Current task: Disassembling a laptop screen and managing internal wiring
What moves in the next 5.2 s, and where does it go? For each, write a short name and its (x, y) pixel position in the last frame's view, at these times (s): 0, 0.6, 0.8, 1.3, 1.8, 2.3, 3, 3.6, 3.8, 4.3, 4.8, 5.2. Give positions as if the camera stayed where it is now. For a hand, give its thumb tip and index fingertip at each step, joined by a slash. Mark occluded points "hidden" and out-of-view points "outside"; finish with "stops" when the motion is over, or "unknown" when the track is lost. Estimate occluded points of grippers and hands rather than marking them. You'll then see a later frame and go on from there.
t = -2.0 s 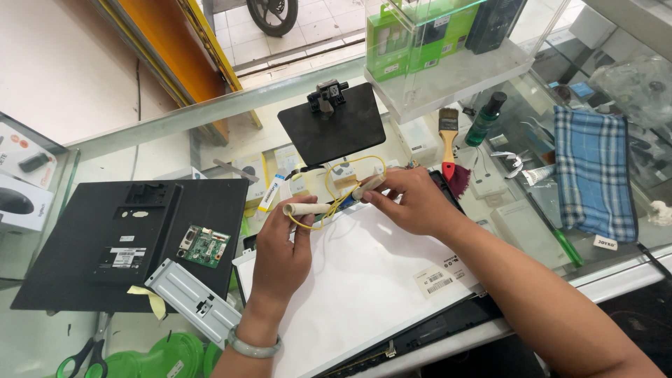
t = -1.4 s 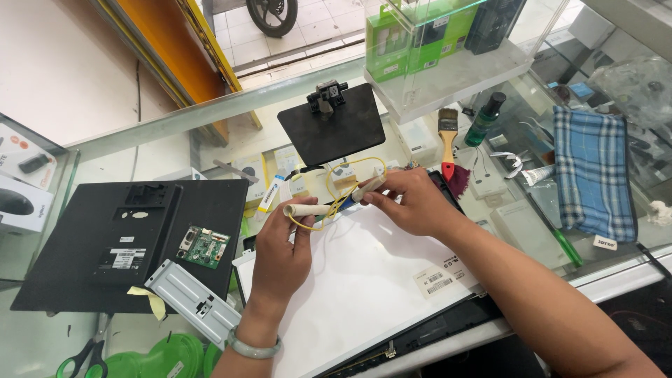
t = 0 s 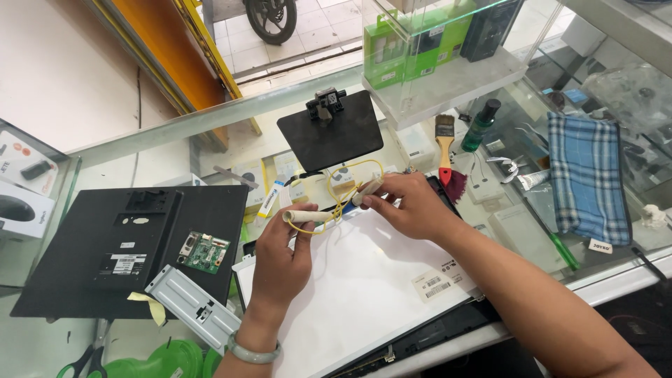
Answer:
white test probe with blue tip: (365, 192) (366, 191) (365, 192) (366, 191) (368, 189) (369, 186) (368, 185) (369, 184) (370, 182) (368, 183) (375, 178) (376, 175)
right hand: (364, 198)/(359, 197) (365, 197)/(358, 194) (364, 198)/(358, 195) (365, 197)/(358, 193) (366, 195)/(363, 193) (368, 192)/(365, 191) (366, 191)/(371, 200) (367, 188)/(367, 195) (368, 186)/(368, 190) (367, 188)/(369, 194) (372, 181)/(374, 191) (375, 179)/(379, 188)

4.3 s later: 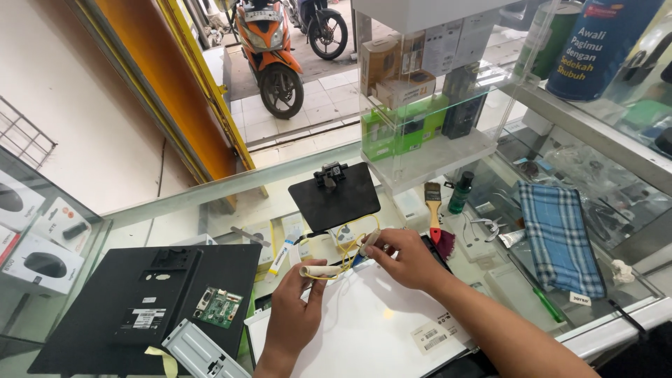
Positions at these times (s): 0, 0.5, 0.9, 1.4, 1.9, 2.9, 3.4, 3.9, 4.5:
white test probe with yellow wire: (321, 270) (321, 269) (319, 268) (320, 268) (320, 268) (330, 271) stops
white test probe with blue tip: (368, 244) (373, 239) (374, 237) (377, 235) (373, 236) (381, 230) stops
left hand: (322, 277)/(324, 264) (322, 276)/(325, 263) (321, 274)/(324, 261) (320, 274)/(323, 262) (321, 274)/(323, 262) (332, 280)/(330, 266) stops
right hand: (366, 248)/(368, 253) (371, 242)/(373, 250) (373, 240)/(377, 248) (376, 238)/(377, 245) (371, 243)/(372, 244) (378, 232)/(383, 238) (377, 232)/(380, 239) stops

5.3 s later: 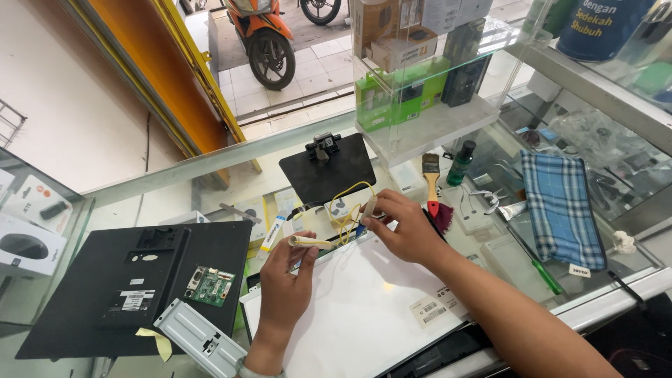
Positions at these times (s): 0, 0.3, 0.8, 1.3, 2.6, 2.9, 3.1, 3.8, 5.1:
white test probe with yellow wire: (312, 243) (312, 242) (313, 244) (319, 245) (318, 245) (293, 242) (289, 243) (281, 241) (287, 243)
white test probe with blue tip: (368, 211) (363, 217) (363, 218) (371, 208) (370, 211) (364, 217) (362, 218) (368, 216) (360, 226)
left hand: (314, 248)/(311, 237) (315, 250)/(312, 236) (316, 250)/(313, 237) (323, 251)/(321, 237) (319, 252)/(320, 239) (293, 247)/(294, 233) (290, 248)/(292, 233) (280, 248)/(282, 234) (287, 251)/(289, 233)
right hand: (364, 218)/(363, 220) (363, 224)/(362, 226) (363, 224)/(362, 226) (367, 215)/(371, 217) (367, 217)/(369, 219) (360, 225)/(361, 227) (360, 226)/(359, 226) (362, 224)/(364, 224) (353, 237)/(350, 232)

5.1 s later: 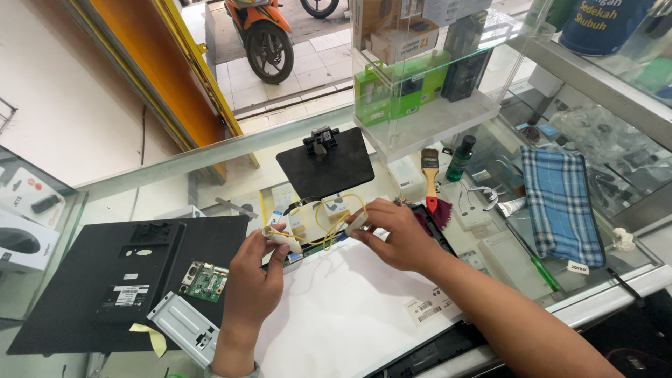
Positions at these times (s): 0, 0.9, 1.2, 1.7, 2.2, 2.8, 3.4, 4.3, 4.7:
white test probe with yellow wire: (282, 238) (302, 244) (301, 244) (307, 244) (307, 247) (310, 247) (313, 246) stops
white test probe with blue tip: (357, 222) (382, 194) (381, 195) (364, 210) (359, 213) (355, 221) (359, 213) stops
left hand: (283, 246)/(285, 228) (302, 249)/(306, 235) (302, 249)/(306, 235) (310, 251)/(306, 240) (309, 253)/(309, 239) (313, 252)/(312, 240) (313, 251)/(316, 240) stops
right hand: (350, 233)/(347, 227) (379, 202)/(382, 207) (378, 204)/(380, 205) (360, 219)/(360, 217) (359, 223)/(354, 212) (354, 231)/(352, 225) (357, 223)/(358, 218) (357, 223)/(360, 222) (358, 221)/(363, 221)

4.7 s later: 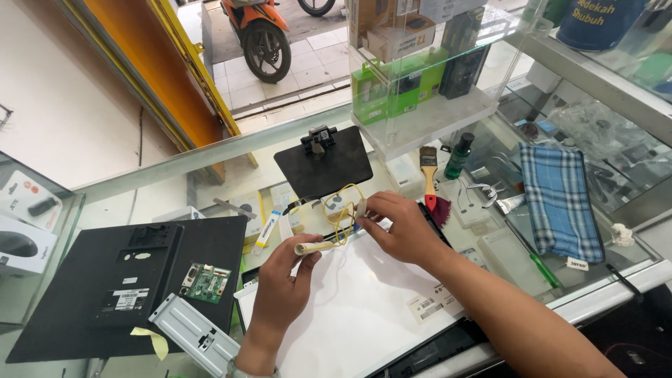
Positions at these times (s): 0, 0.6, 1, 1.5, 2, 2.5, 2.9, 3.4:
white test probe with blue tip: (360, 211) (355, 219) (357, 216) (360, 213) (363, 209) (376, 198) (375, 197) (380, 195)
right hand: (357, 220)/(362, 220) (351, 228)/(352, 227) (354, 225)/(354, 222) (356, 222)/(359, 222) (362, 215)/(365, 217) (375, 204)/(376, 205) (376, 205)/(375, 205) (379, 200)/(379, 205)

